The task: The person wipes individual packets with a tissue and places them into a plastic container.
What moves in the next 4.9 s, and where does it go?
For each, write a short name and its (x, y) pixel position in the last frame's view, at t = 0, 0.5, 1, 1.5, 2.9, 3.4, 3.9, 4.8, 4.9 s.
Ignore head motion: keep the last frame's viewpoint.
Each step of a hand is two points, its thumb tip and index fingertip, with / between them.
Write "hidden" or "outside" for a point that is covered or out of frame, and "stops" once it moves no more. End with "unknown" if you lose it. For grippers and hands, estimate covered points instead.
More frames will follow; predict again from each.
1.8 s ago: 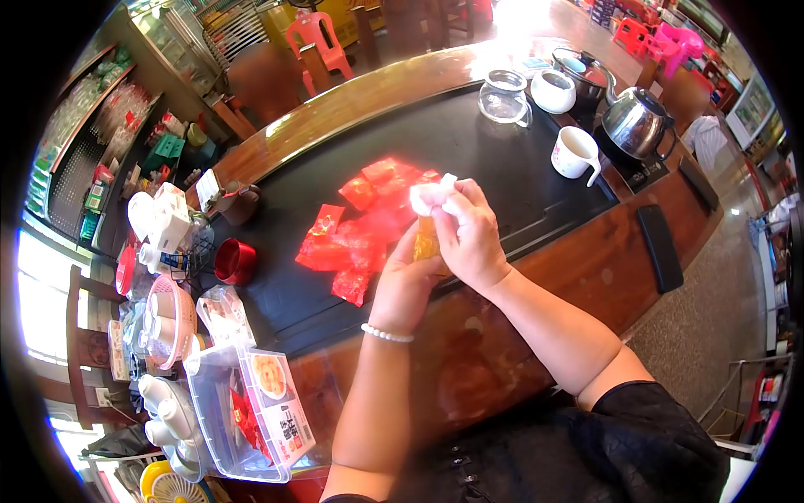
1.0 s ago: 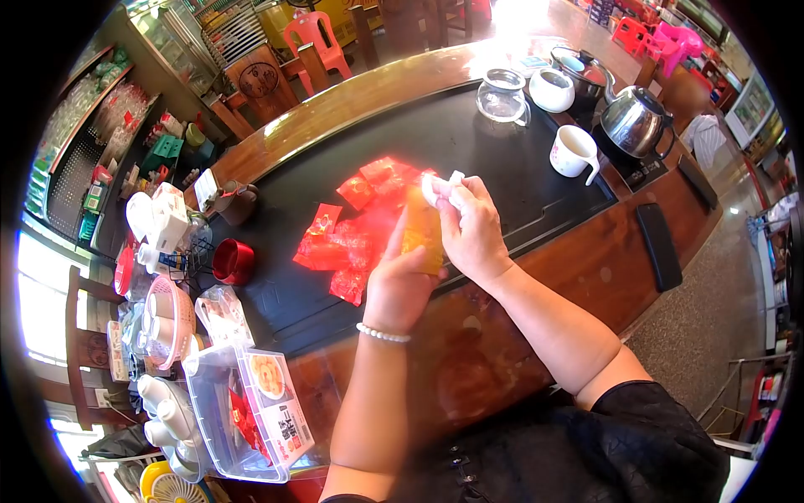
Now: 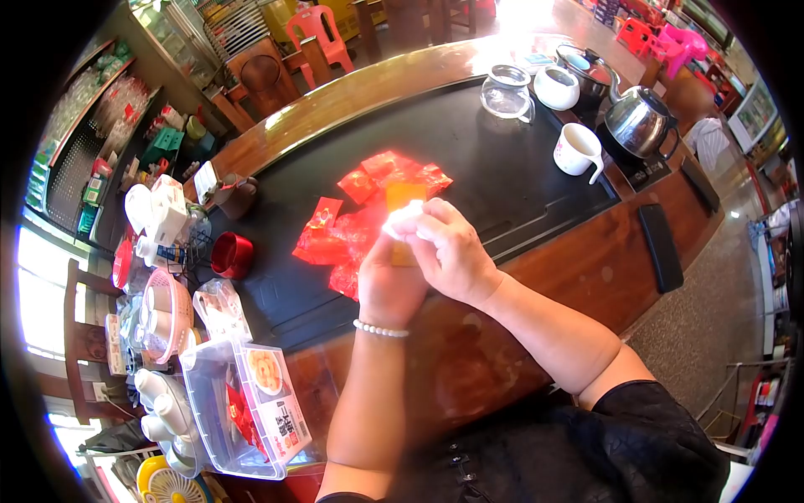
crumpled white tissue: (403, 221) (407, 234) (398, 222) (425, 189) (447, 186) (441, 196) (468, 174) (469, 185) (460, 184)
yellow packet: (404, 207) (388, 219) (397, 201) (416, 226) (433, 240) (418, 209) (434, 220) (416, 228) (407, 227)
left hand: (381, 227)/(409, 207) (368, 227)/(395, 202) (376, 224)/(405, 201) (391, 224)/(417, 207) (412, 231)/(437, 215) (418, 226)/(408, 199) (444, 241)/(417, 207) (392, 224)/(424, 211) (380, 227)/(411, 209)
right hand: (415, 234)/(405, 231) (418, 250)/(415, 253) (415, 236)/(405, 233) (432, 192)/(430, 186) (457, 180)/(456, 181) (456, 168)/(434, 173) (450, 178)/(441, 189) (461, 166)/(454, 176) (483, 156)/(467, 162)

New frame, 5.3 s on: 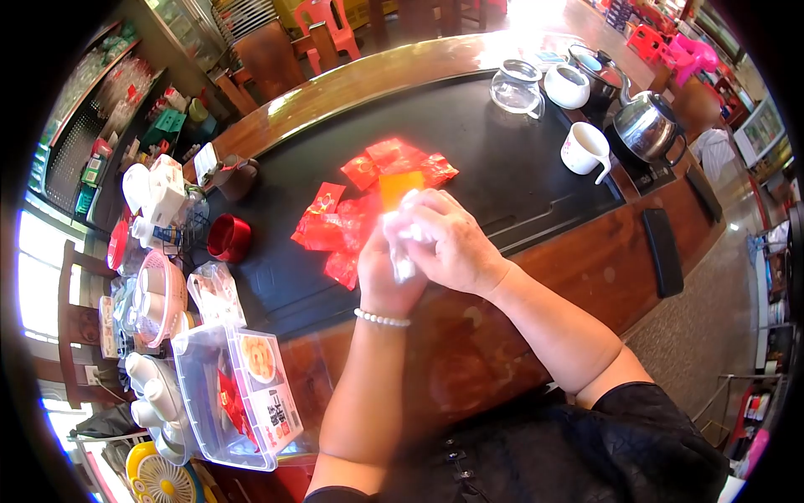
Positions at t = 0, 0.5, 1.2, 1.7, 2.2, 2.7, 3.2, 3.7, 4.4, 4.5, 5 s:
crumpled white tissue: (401, 239) (387, 217) (404, 214) (340, 308) (280, 261) (352, 239) (428, 217) (428, 216) (376, 235) (386, 226) (407, 201)
yellow packet: (401, 191) (383, 182) (384, 201) (334, 247) (224, 363) stops
red packet with gold emblem: hidden hidden hidden hidden hidden (318, 224) (406, 187) (403, 218) (360, 198) (359, 201) (391, 221)
left hand: (382, 218)/(409, 199) (366, 216)/(397, 193) (361, 215)/(388, 190) (344, 227)/(385, 192) (442, 240)/(459, 221) (446, 238)/(457, 223) (392, 237)/(421, 197) (382, 214)/(411, 193) (347, 215)/(384, 190) (345, 214)/(381, 186) (368, 212)/(393, 192)
right hand: (412, 236)/(405, 227) (408, 247)/(402, 245) (404, 224)/(404, 213) (334, 299)/(324, 290) (267, 238)/(271, 236) (340, 232)/(327, 197) (423, 186)/(430, 188) (439, 168)/(449, 170) (399, 254)/(387, 257) (405, 238)/(394, 239) (427, 201)/(420, 185)

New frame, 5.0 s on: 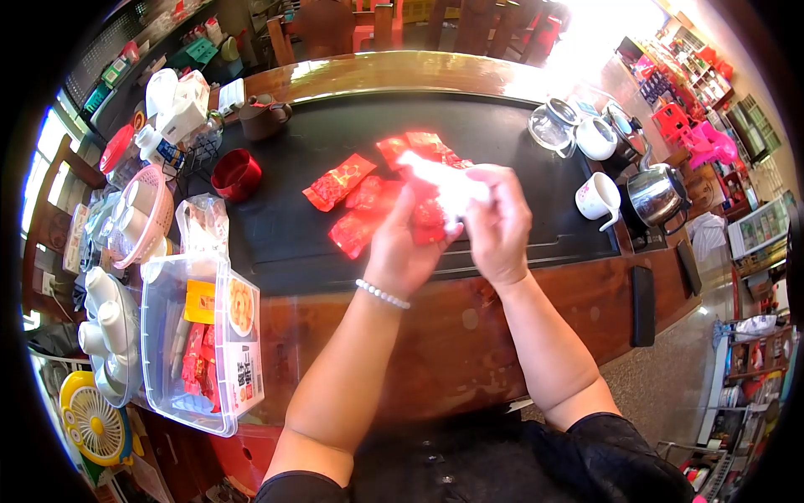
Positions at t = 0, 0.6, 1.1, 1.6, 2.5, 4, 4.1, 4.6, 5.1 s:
crumpled white tissue: (454, 189) (465, 165) (470, 176) (452, 183) (457, 186) (462, 200) (465, 206) (468, 180) (446, 161)
red packet with gold emblem: (425, 205) (451, 215) (454, 222) (434, 214) (434, 205) (444, 185) (445, 183) (426, 178) (429, 197)
left hand: (406, 188)/(434, 178) (432, 199)/(456, 194) (438, 200)/(463, 200) (413, 190)/(444, 191) (406, 190)/(439, 183) (419, 196)/(425, 170) (423, 196)/(424, 168) (420, 198)/(413, 172) (442, 210)/(446, 181)
right hand: (472, 195)/(472, 178) (485, 179)/(484, 167) (477, 181)/(473, 173) (461, 202)/(455, 196) (477, 196)/(465, 198) (446, 201)/(446, 180) (457, 195)/(449, 177) (459, 187)/(463, 177) (449, 197)/(450, 166)

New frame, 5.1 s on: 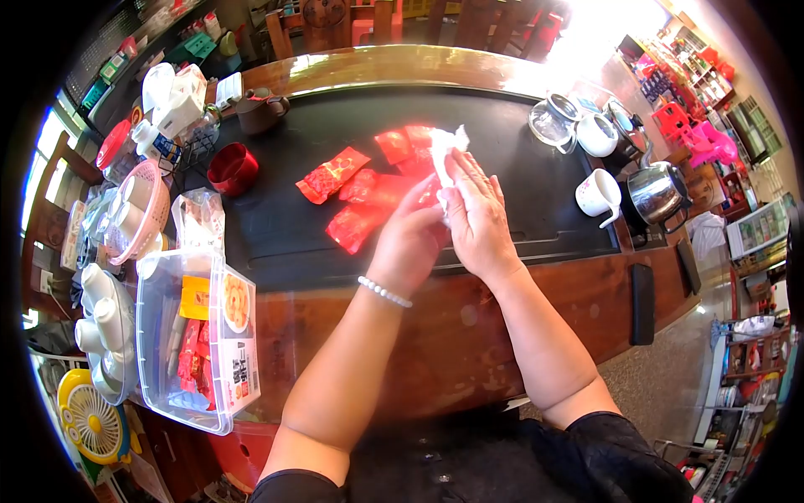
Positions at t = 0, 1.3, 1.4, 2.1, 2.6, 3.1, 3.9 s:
crumpled white tissue: (446, 155) (495, 189) (490, 186) (504, 167) (424, 188) (432, 208) (449, 188)
red packet with gold emblem: (428, 191) (450, 193) (437, 188) (460, 198) (413, 219) (434, 178) (429, 198)
left hand: (441, 204)/(445, 175) (423, 191)/(442, 180) (414, 187)/(430, 172) (428, 192)/(449, 178) (407, 189)/(438, 175) stops
right hand: (448, 191)/(449, 160) (521, 159)/(497, 168) (516, 160)/(491, 164) (488, 169)/(493, 160) (439, 214)/(423, 202) (442, 221)/(429, 218) (464, 206)/(454, 185)

